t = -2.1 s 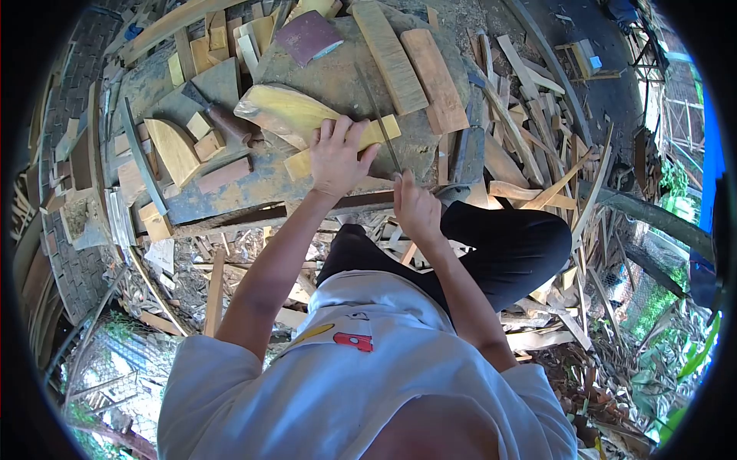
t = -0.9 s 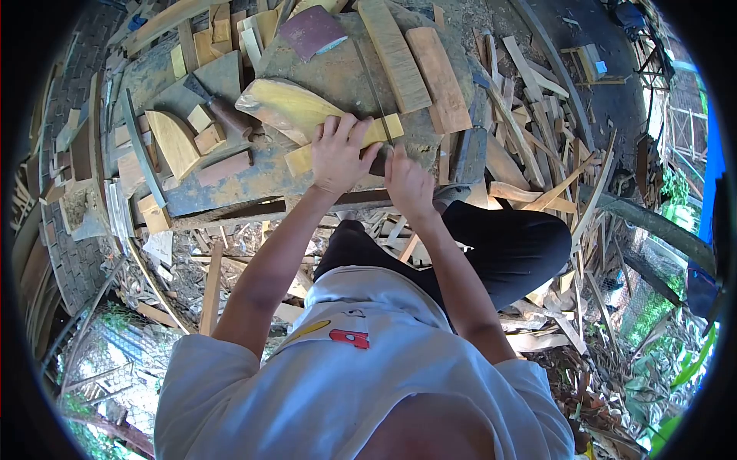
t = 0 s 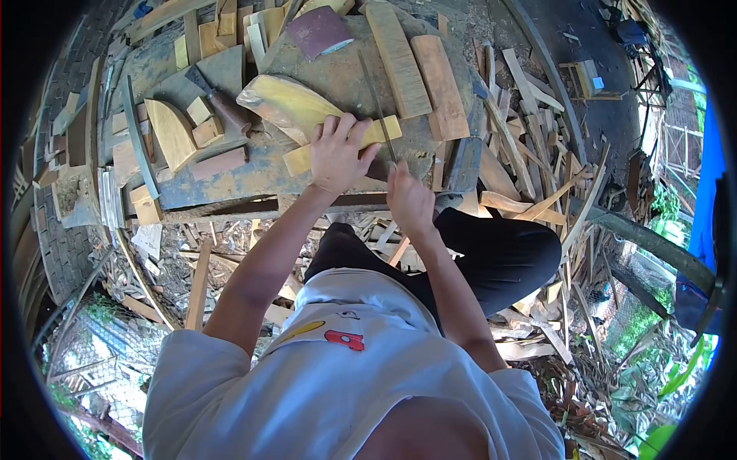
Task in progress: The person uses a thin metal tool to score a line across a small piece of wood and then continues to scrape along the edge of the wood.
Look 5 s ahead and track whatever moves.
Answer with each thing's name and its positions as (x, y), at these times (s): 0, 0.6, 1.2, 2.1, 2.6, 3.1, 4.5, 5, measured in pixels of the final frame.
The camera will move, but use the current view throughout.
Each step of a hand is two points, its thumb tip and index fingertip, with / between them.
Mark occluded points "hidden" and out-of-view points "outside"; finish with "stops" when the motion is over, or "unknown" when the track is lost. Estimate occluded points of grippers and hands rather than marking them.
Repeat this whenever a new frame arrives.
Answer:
thin metal file: (378, 109) (373, 97) (383, 123) (378, 104) stops
right hand: (386, 172)/(398, 164) (387, 156)/(398, 144) (398, 185)/(408, 177) (392, 164)/(403, 156) stops

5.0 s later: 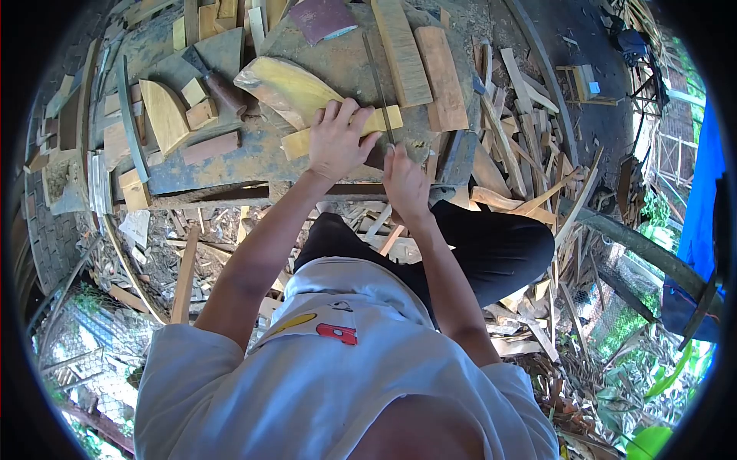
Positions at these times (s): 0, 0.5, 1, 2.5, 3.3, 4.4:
thin metal file: (378, 90) (380, 89) (382, 98) (382, 99) (388, 120) (389, 121)
right hand: (388, 155)/(398, 149) (387, 156)/(397, 150) (389, 162)/(400, 153) (392, 159)/(403, 150) (395, 183)/(407, 175) (396, 184)/(407, 176)

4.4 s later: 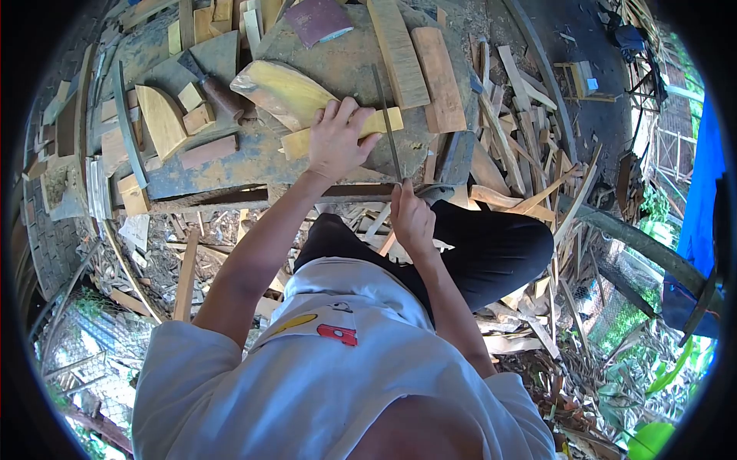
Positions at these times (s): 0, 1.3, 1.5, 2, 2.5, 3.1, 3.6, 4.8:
thin metal file: (387, 123) (378, 89) (388, 124) (388, 124) (388, 124) (385, 114) (386, 118) (378, 86)
right hand: (395, 186)/(406, 178) (389, 153)/(402, 145) (396, 185)/(406, 177) (395, 185)/(406, 176) (395, 185)/(405, 178) (395, 176)/(406, 168) (396, 177)/(406, 171) (389, 147)/(397, 144)

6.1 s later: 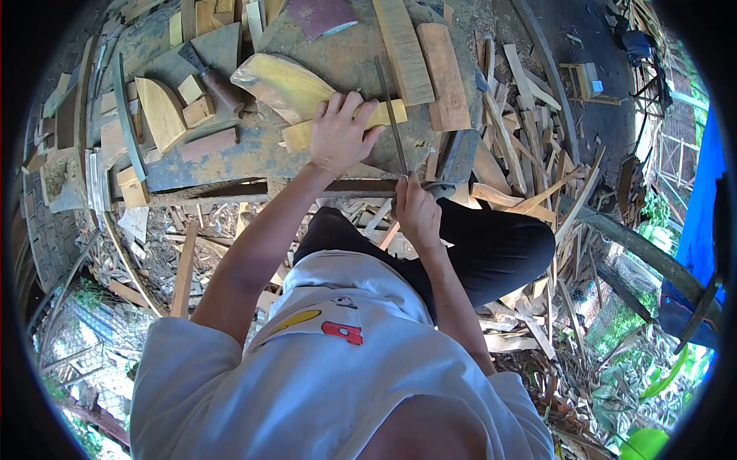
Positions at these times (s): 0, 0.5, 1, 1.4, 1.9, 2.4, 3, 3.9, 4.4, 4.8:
thin metal file: (391, 118) (391, 117) (389, 113) (385, 96) (384, 95) (386, 98) (389, 111) (371, 88) (370, 89) (369, 79)
small yellow wood strip: (344, 124) (345, 125) (345, 124) (345, 124) (344, 123) (344, 124) (344, 124) (330, 112) stops
left hand: (378, 128)/(374, 104) (378, 128)/(374, 104) (378, 128)/(374, 103) (378, 128)/(373, 104) (378, 128)/(373, 104) (379, 129)/(373, 104) (379, 128)/(373, 103) (363, 113)/(357, 90) stops
right hand: (398, 177)/(408, 172) (398, 177)/(408, 172) (397, 173)/(405, 171) (394, 159)/(403, 156) (394, 158)/(402, 162) (395, 158)/(404, 159) (396, 169)/(404, 173) (380, 148)/(390, 148) (380, 151)/(390, 148) (382, 140)/(391, 138)

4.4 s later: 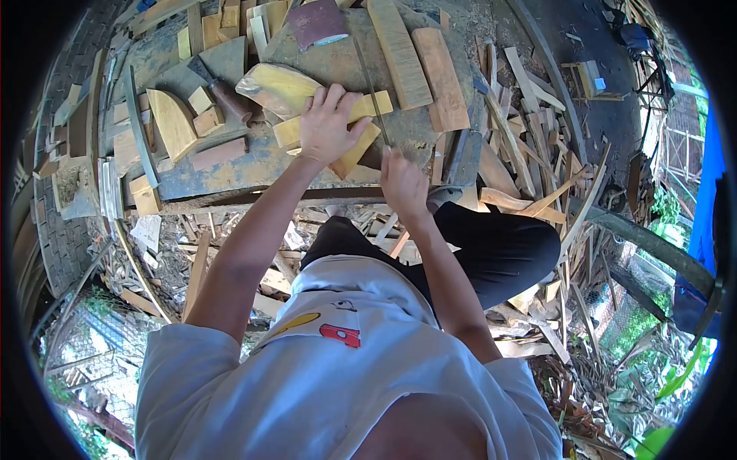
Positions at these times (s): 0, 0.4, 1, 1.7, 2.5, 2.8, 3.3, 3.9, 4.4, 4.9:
thin metal file: (371, 94) (369, 85) (374, 97) (373, 91) (375, 97) (370, 81) stops
right hand: (383, 154)/(393, 151) (384, 143)/(393, 141) (386, 154)/(394, 159) (385, 149)/(394, 154) (386, 157)/(395, 158) (382, 144)/(394, 141) (380, 134)/(390, 141) (382, 139)/(391, 137) (382, 140)/(392, 135) (383, 140)/(392, 141)

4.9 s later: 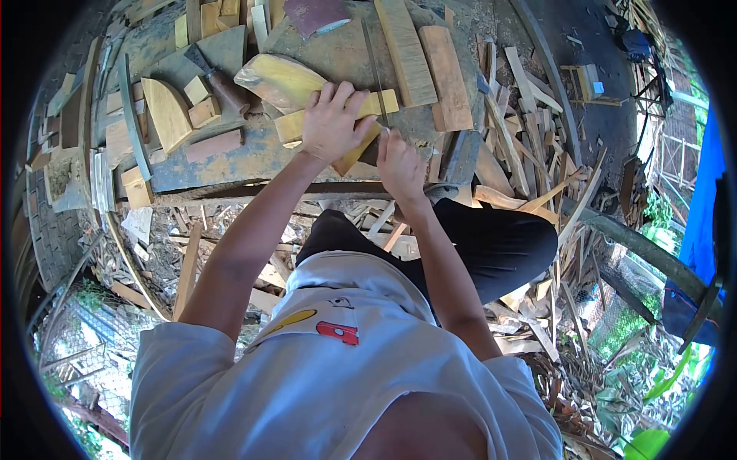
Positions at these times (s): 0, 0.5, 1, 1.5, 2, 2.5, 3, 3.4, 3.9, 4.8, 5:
thin metal file: (374, 76) (374, 77) (374, 71) (372, 72) (370, 70) (373, 72) (374, 71) (379, 89) (379, 85) (385, 110) (373, 71)
right hand: (385, 138)/(394, 138) (385, 138)/(393, 137) (383, 131)/(390, 134) (383, 133)/(393, 135) (384, 128)/(393, 129) (385, 132)/(395, 136) (385, 131)/(395, 132) (388, 148)/(396, 153) (387, 145)/(395, 151) (391, 169)/(400, 167) (386, 131)/(396, 129)

